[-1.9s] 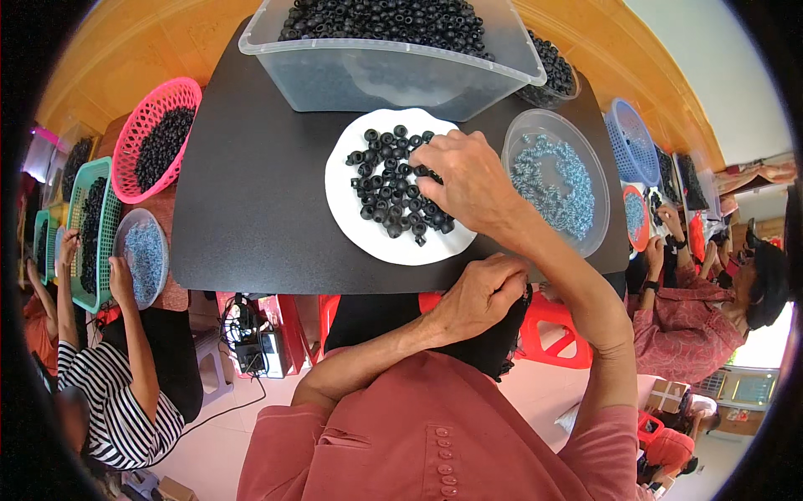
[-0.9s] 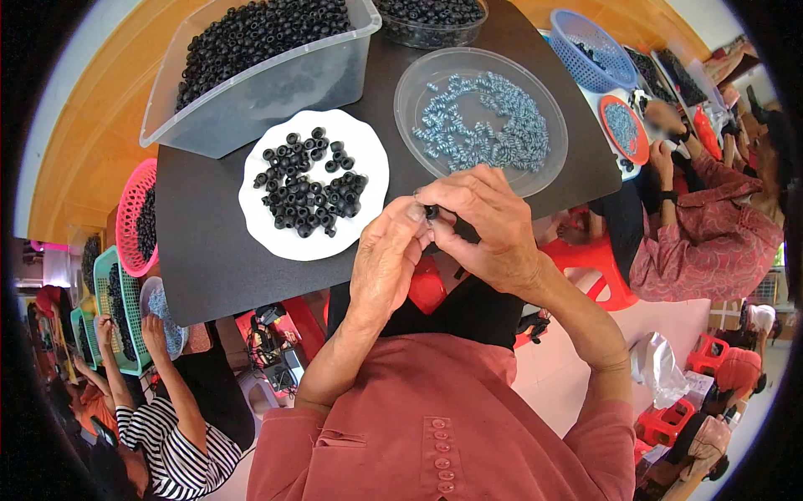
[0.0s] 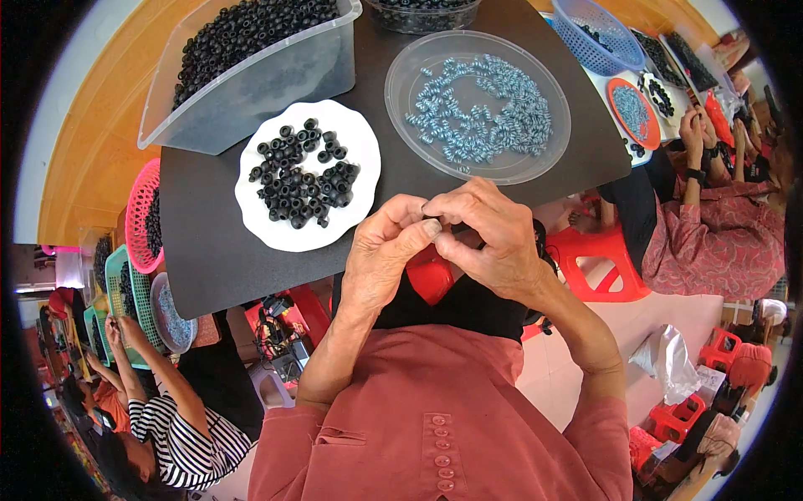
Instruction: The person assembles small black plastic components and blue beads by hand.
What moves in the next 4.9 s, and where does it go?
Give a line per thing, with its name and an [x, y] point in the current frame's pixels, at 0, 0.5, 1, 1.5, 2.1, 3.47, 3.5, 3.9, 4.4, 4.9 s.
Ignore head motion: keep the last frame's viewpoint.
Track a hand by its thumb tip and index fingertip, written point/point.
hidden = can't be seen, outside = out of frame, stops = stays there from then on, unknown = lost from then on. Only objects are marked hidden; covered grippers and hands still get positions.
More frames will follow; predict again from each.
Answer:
black plastic barrel housing: [430, 220] [436, 224] [429, 221] [432, 228] [435, 231] [432, 226] [433, 225] [434, 223] [434, 223] [420, 207]
small blue metal spring: hidden hidden hidden hidden hidden hidden hidden hidden [456, 86] [432, 188]
left hand: [423, 218]/[438, 208] [420, 217]/[437, 208] [416, 222]/[434, 216] [422, 227]/[439, 224] [424, 234]/[441, 226] [421, 225]/[440, 220] [421, 225]/[440, 220] [424, 224]/[441, 219] [422, 222]/[440, 217] [406, 210]/[429, 200]
right hand: [441, 232]/[434, 212] [444, 232]/[434, 209] [473, 154]/[466, 142] [473, 79]/[459, 71] [463, 78]/[461, 71] [460, 79]/[455, 73] [461, 79]/[455, 73] [464, 83]/[457, 73] [468, 83]/[461, 73] [445, 185]/[436, 176]

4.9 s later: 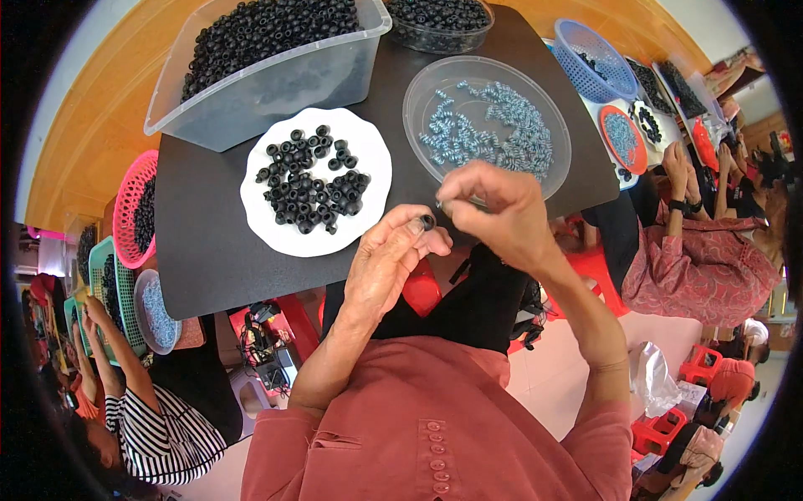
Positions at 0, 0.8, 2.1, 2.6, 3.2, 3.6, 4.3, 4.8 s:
black plastic barrel housing: [427, 222] [430, 225] [452, 231] [437, 230] stops
small blue metal spring: [440, 204] [430, 224] hidden hidden hidden hidden hidden hidden
black plastic plunger cap: hidden hidden [319, 171] [405, 179] [435, 224] stops
left hand: [413, 223]/[435, 215] [417, 223]/[437, 217] [443, 234]/[465, 230] [425, 231]/[446, 227] [413, 226]/[439, 222] [417, 226]/[441, 223] [422, 229]/[442, 226] [424, 229]/[442, 226]
right hand: [453, 202]/[445, 193] [443, 229]/[440, 220] [327, 176]/[321, 167] [415, 190]/[405, 174] [448, 226]/[439, 220] [453, 228]/[441, 218] [451, 230]/[443, 223] [451, 234]/[444, 224]

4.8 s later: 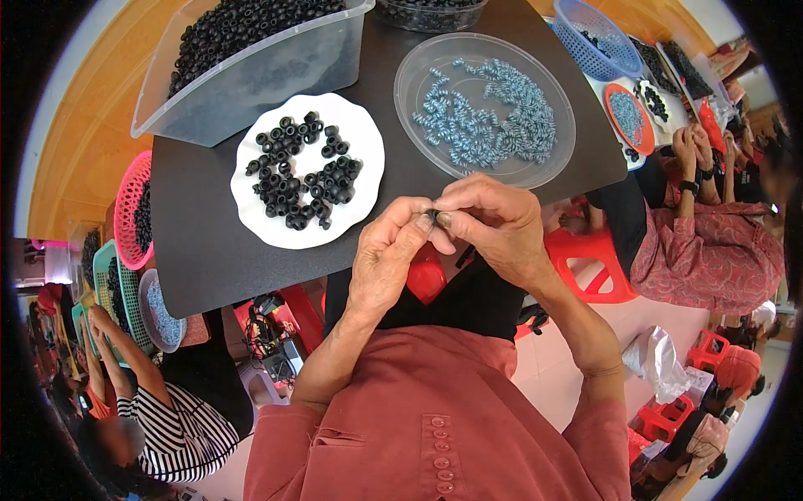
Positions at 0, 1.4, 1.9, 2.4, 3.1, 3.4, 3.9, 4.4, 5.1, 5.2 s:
black plastic barrel housing: [430, 217] [430, 217] [429, 216] [436, 217] [448, 233] [453, 250] [462, 182] hidden hidden hidden
black plastic plunger cap: [435, 214] [437, 213] [436, 212] [441, 216] [451, 233] [456, 250] [466, 180] hidden hidden hidden
left hand: [421, 215]/[441, 211] [422, 217]/[440, 211] [418, 219]/[436, 210] [417, 219]/[440, 209] [427, 229]/[455, 232] [431, 244]/[453, 251] [404, 218]/[443, 227] [422, 210]/[443, 219] [443, 217]/[452, 221] [444, 220]/[451, 220]
right hand: [450, 219]/[442, 209] [447, 220]/[442, 203] [446, 226]/[443, 194] [435, 233]/[428, 187] [438, 245]/[438, 206] [444, 257]/[442, 226] [446, 191]/[446, 163] outside [330, 144]/[317, 138] [328, 147]/[315, 137]

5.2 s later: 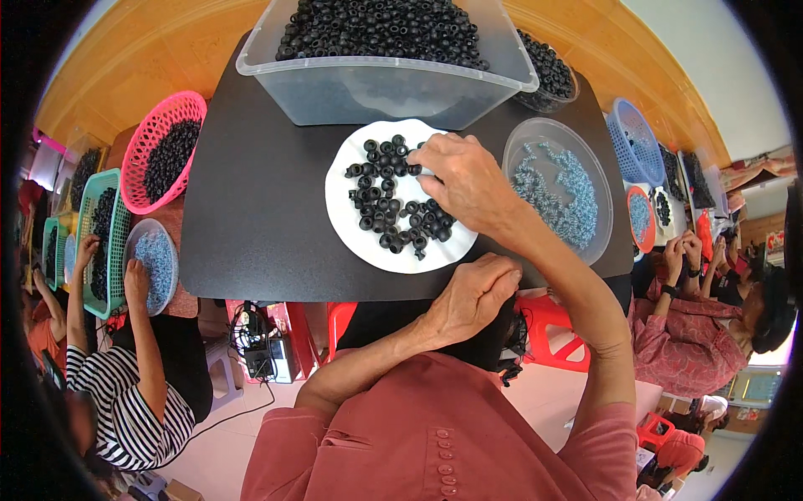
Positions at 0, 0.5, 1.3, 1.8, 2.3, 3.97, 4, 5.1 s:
black plastic barrel housing: [414, 169] [447, 188] [511, 274] [503, 256] [504, 261] [510, 259] [508, 258] [507, 272]
small blue metal spring: hidden hidden hidden hidden hidden [557, 154] [549, 160] [488, 239]
left hand: [513, 276]/[513, 277] [502, 271]/[509, 273] [495, 270]/[507, 263] [496, 254]/[501, 250] [496, 265]/[503, 256] [502, 263]/[507, 258] [502, 262]/[507, 257] [499, 270]/[505, 269]
right hand: [427, 179]/[419, 165] [452, 201]/[446, 180] [509, 285]/[515, 264] [581, 203]/[583, 191] [566, 181]/[563, 171] [562, 165]/[561, 149] [557, 176]/[555, 160] [541, 247]/[542, 233]

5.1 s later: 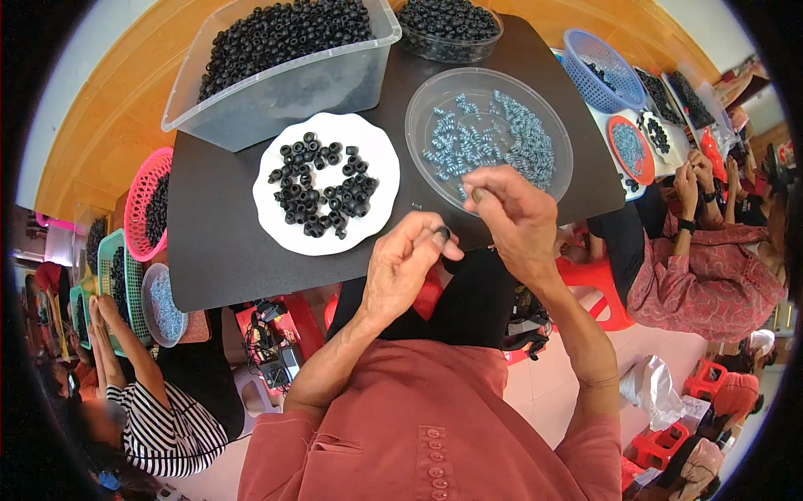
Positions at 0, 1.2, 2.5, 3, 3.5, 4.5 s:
black plastic barrel housing: [443, 234] [415, 245] [424, 239] [429, 241] [418, 239] [434, 243]
small blue metal spring: [417, 205] [427, 234] hidden hidden hidden hidden
black plastic plunger cap: hidden hidden hidden [351, 175] [398, 182] [441, 241]
left hand: [436, 234]/[446, 232] [400, 245]/[423, 238] [409, 241]/[426, 235] [420, 244]/[432, 244] [409, 242]/[425, 235] [424, 240]/[442, 240]
right hand: [476, 199]/[469, 183] [437, 233]/[434, 223] [421, 212]/[412, 203] [368, 173]/[356, 166] [408, 184]/[395, 176] [456, 248]/[447, 236]

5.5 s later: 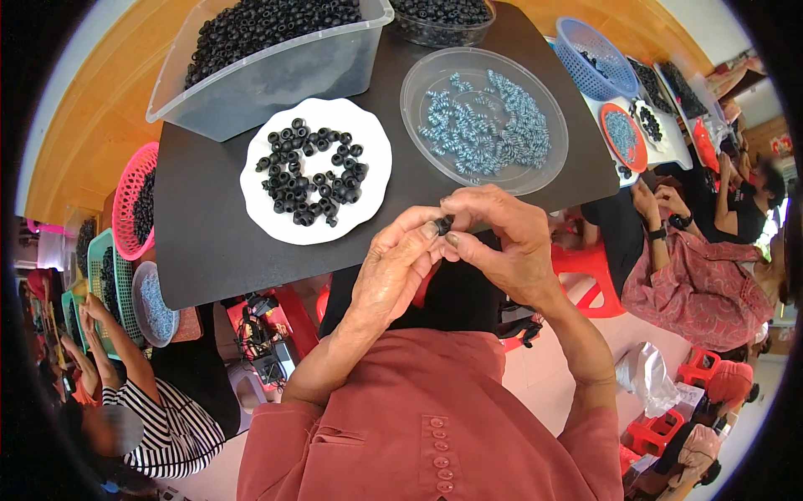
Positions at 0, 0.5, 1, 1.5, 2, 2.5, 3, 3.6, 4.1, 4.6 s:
left hand: [424, 224]/[447, 215] [430, 223]/[453, 217] [437, 225]/[461, 229] [424, 228]/[448, 235] [425, 206]/[438, 212] [443, 226]/[446, 223] [443, 226]/[447, 225] [443, 227]/[448, 222] [442, 227]/[447, 222] [436, 218]/[444, 224]
right hand: [456, 241]/[450, 206] [447, 241]/[446, 204] [449, 243]/[448, 210] [439, 245]/[443, 212] outside [322, 158]/[300, 153] [330, 146]/[316, 139] [324, 133]/[321, 129] [319, 167]/[298, 156] [337, 153]/[327, 146]

